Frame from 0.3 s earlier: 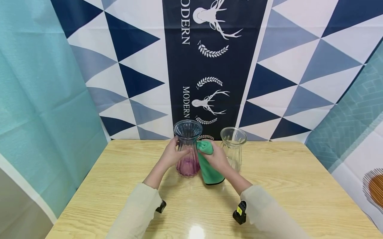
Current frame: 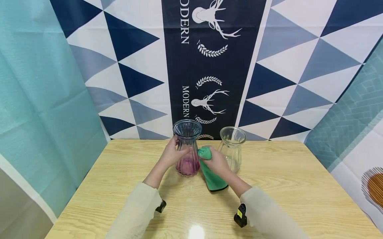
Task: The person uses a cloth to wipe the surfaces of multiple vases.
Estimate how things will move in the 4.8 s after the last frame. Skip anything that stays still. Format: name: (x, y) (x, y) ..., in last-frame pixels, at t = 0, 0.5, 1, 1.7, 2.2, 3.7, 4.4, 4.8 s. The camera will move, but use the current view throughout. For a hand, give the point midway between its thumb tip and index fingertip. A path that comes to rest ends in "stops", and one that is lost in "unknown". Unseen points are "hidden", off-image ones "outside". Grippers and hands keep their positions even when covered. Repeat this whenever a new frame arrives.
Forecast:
green cloth: (211, 170) (212, 176) (209, 166) (206, 158) (210, 169) (205, 158) (210, 172) (211, 175)
right hand: (208, 153) (208, 159) (207, 148) (206, 141) (208, 153) (206, 141) (208, 155) (209, 158)

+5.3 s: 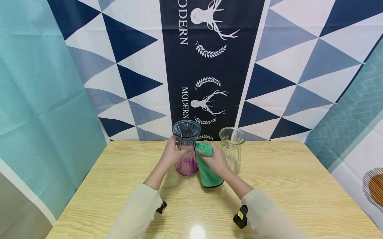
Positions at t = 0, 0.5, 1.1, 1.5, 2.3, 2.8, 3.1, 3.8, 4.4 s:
green cloth: (208, 166) (206, 160) (208, 168) (211, 175) (207, 167) (204, 158) (205, 161) (209, 173) (212, 179)
right hand: (206, 148) (206, 142) (206, 151) (208, 158) (206, 149) (205, 140) (205, 143) (207, 156) (209, 162)

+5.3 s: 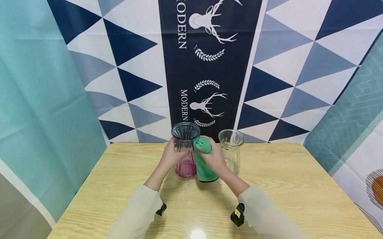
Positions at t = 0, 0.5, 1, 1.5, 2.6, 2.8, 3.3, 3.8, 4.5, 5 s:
green cloth: (204, 161) (206, 165) (209, 175) (209, 173) (204, 163) (206, 169) (211, 177) (209, 172) (204, 160) (208, 171)
right hand: (204, 143) (204, 148) (206, 158) (206, 156) (204, 146) (205, 151) (206, 160) (206, 154) (204, 143) (205, 154)

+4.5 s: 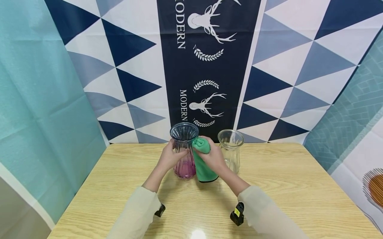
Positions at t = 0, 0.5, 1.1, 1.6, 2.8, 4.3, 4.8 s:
green cloth: (203, 161) (207, 171) (210, 179) (209, 176) (207, 171) (204, 160) (205, 165)
right hand: (203, 143) (204, 154) (207, 164) (206, 160) (204, 153) (203, 143) (203, 148)

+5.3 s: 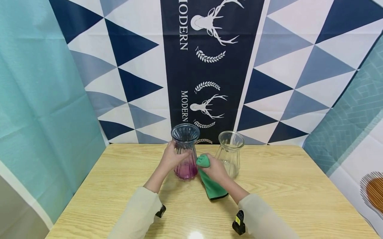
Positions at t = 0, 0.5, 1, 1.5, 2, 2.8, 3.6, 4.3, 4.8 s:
green cloth: (210, 179) (209, 177) (206, 167) (203, 163) (207, 173) (207, 172) (205, 168) (210, 180) (204, 163)
right hand: (207, 162) (206, 160) (204, 149) (203, 145) (205, 156) (205, 154) (203, 150) (206, 162) (204, 145)

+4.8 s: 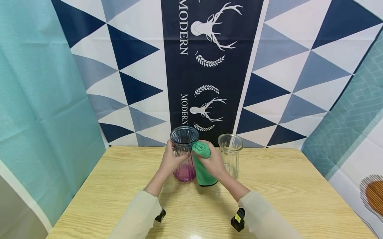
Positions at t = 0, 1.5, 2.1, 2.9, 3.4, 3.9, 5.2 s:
green cloth: (203, 165) (209, 180) (203, 163) (210, 183) (210, 183) (205, 171) (210, 186)
right hand: (203, 148) (205, 162) (203, 146) (206, 166) (206, 166) (203, 153) (205, 170)

